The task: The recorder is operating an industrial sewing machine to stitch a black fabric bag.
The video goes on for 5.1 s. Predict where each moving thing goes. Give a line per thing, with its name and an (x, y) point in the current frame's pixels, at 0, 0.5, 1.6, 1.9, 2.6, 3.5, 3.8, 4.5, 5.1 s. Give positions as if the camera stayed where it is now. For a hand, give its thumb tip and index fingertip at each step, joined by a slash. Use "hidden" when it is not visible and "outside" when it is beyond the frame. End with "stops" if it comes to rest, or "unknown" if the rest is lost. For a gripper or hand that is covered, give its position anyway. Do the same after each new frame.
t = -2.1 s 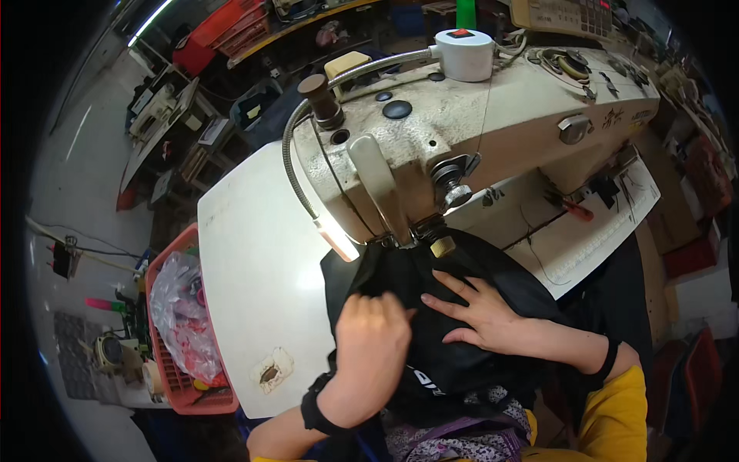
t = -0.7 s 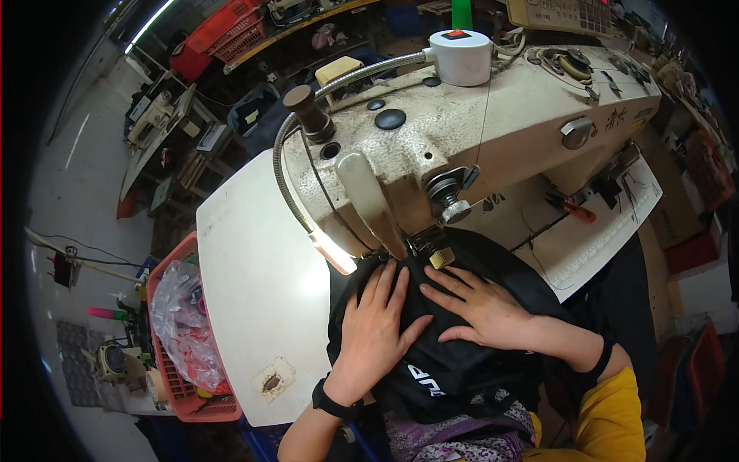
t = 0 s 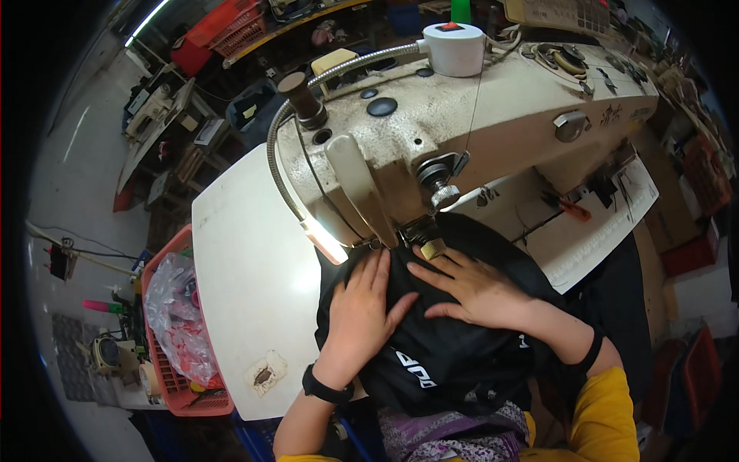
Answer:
black fabric bag with white logo: (430, 318) (429, 308) (431, 306) (427, 293) (419, 297) (414, 295) (413, 295) (404, 285) (397, 278)
left hand: (412, 297)/(385, 248) (413, 398)/(414, 381) (420, 326)/(390, 262) (441, 364)/(438, 322) (423, 392)/(407, 389) (416, 317)/(383, 251) (402, 305)/(398, 278) (440, 357)/(418, 300) (407, 311)/(383, 249)
right hand: (430, 317)/(412, 266) (491, 355)/(454, 347) (476, 311)/(446, 300) (496, 348)/(459, 350) (481, 367)/(452, 354) (458, 297)/(432, 289) (459, 289)/(422, 287) (477, 348)/(451, 328) (453, 292)/(428, 278)

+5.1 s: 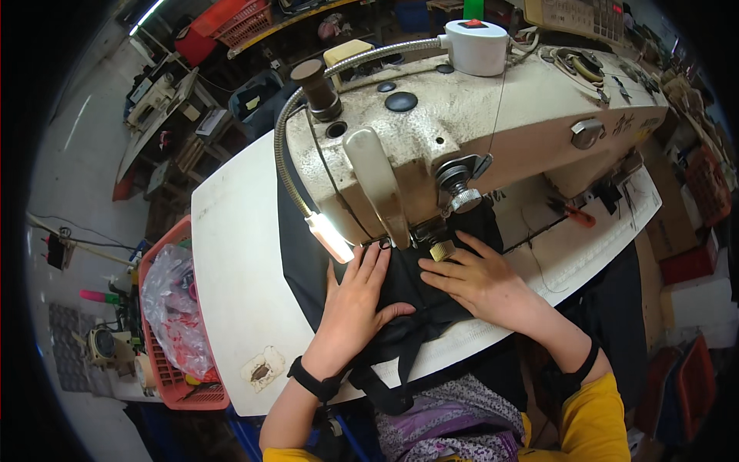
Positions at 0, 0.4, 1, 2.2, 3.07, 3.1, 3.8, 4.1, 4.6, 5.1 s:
black fabric bag with white logo: (398, 277) (400, 278) (390, 278) (336, 258) (297, 164) (297, 164) (294, 130) (299, 104) (331, 71) hidden
black fabric bag with white logo: hidden hidden hidden hidden hidden hidden hidden hidden (582, 332) (610, 333)
left hand: (407, 310)/(385, 247) (393, 355)/(423, 312) (393, 352)/(423, 319) (377, 278)/(382, 262) (376, 256)/(376, 246) (376, 257)/(376, 248) (340, 220)/(314, 166) (301, 142)/(284, 122) (324, 172)/(329, 161) (383, 369)/(365, 312)
right hand: (454, 292)/(429, 278) (473, 345)/(452, 328) (470, 340)/(437, 330) (439, 256)/(428, 249) (446, 241)/(437, 231) (445, 241)/(436, 231) (488, 256)/(476, 234) (585, 295)/(583, 273) (614, 321)/(618, 318) (597, 342)/(606, 337)

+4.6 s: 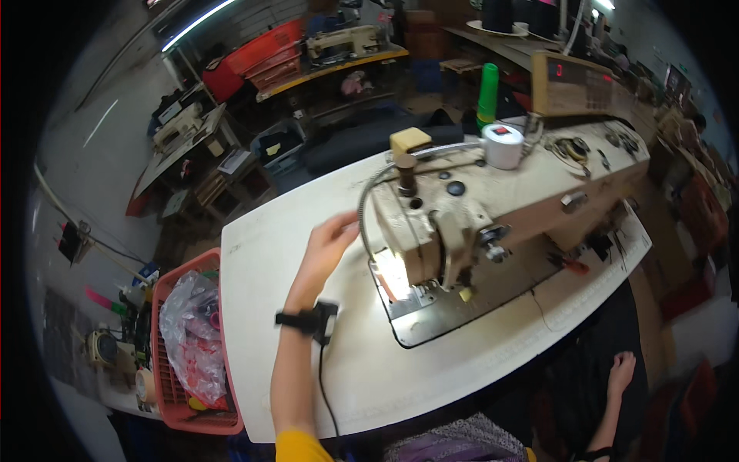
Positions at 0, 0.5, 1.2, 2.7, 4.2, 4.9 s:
black fabric bag with white logo: (583, 370) (610, 365) (613, 373) (528, 369) (472, 384) (363, 389)
left hand: (358, 227)/(361, 217) (409, 397)/(390, 350) (573, 398)/(571, 374) (532, 392)/(579, 356) outside/(398, 448) (302, 385)/(327, 346)
right hand: (613, 355)/(617, 352) (597, 374)/(606, 368) (652, 378)/(654, 381) (564, 405)/(589, 368) outside (449, 370)/(434, 347)

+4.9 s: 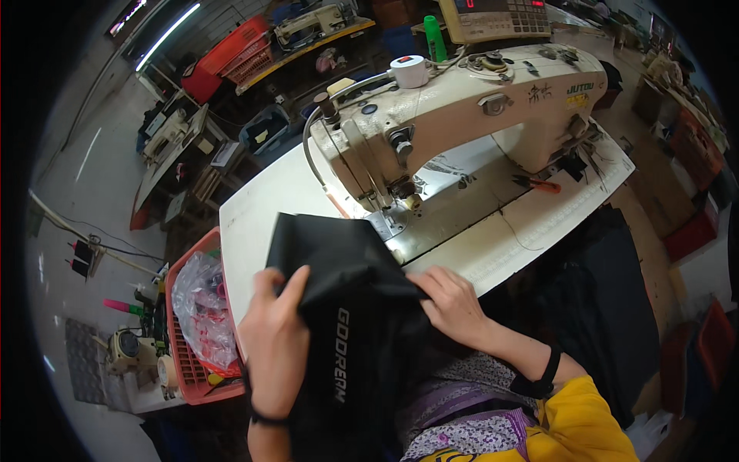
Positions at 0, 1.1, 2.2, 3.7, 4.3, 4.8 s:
black fabric bag with white logo: (352, 329) (359, 303) (362, 306) (431, 295) stops
left hand: (284, 316)/(300, 274) (369, 245)/(365, 230) (326, 213)/(322, 200) (424, 301)/(397, 256) (410, 304)/(374, 262) (419, 297)/(397, 255)
right hand: (429, 301)/(409, 277) (421, 250)/(400, 240) (390, 277)/(379, 265) (456, 329)/(433, 299) (420, 298)/(407, 255) (432, 316)/(434, 257)

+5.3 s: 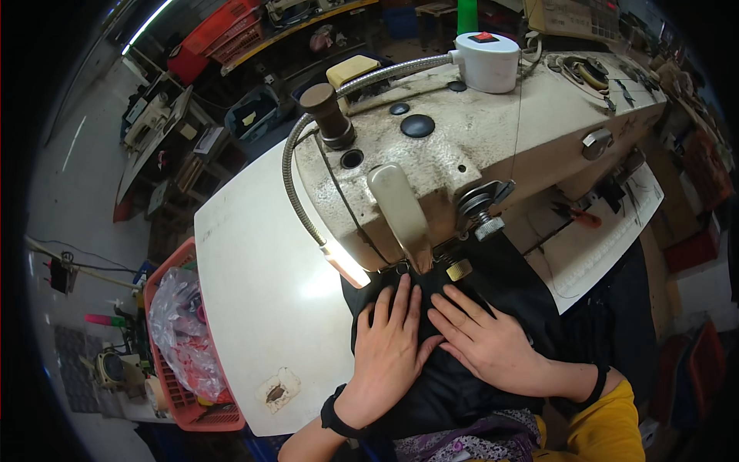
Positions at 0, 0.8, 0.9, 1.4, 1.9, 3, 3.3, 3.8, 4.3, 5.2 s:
black fabric bag with white logo: (450, 335) (450, 337) (450, 337) (455, 329) (442, 315) (446, 314) (446, 311) (441, 313) (433, 309) (433, 303)
left hand: (435, 338)/(414, 288) (438, 327)/(414, 276) (438, 327)/(415, 275) (429, 315)/(408, 269) (442, 423)/(431, 413) (457, 387)/(463, 348) (451, 383)/(461, 349) (420, 358)/(427, 319) (459, 378)/(449, 328) (459, 376)/(442, 326)
right hand: (447, 346)/(446, 309) (453, 342)/(440, 307) (453, 342)/(440, 306) (454, 324)/(442, 291) (487, 379)/(468, 369) (500, 374)/(473, 367) (500, 375)/(475, 368) (497, 367)/(469, 354) (496, 366)/(470, 352) (496, 376)/(473, 361)

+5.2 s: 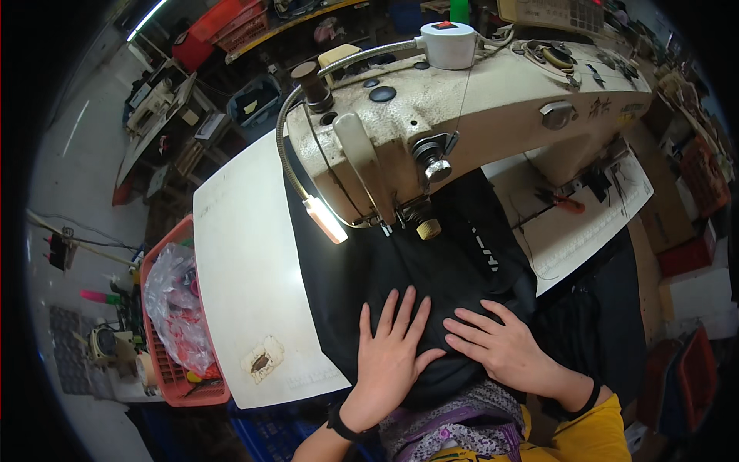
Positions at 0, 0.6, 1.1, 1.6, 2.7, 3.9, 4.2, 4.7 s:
black fabric bag with white logo: (416, 277) (405, 285) (408, 284) (421, 284) (420, 274) (410, 266) (406, 263) (389, 261)
left hand: (440, 353)/(424, 299) (418, 318)/(392, 257) (426, 366)/(412, 360) (424, 372)/(427, 325) (432, 335)/(402, 273) (383, 328)/(416, 299) (380, 323)/(417, 299) (358, 286)/(396, 266)
right hand: (477, 354)/(453, 336) (462, 310)/(440, 296) (466, 333)/(450, 317) (473, 357)/(456, 335) (473, 343)/(474, 339) (458, 317)/(435, 301) (456, 313)/(434, 300) (440, 275)/(414, 267)

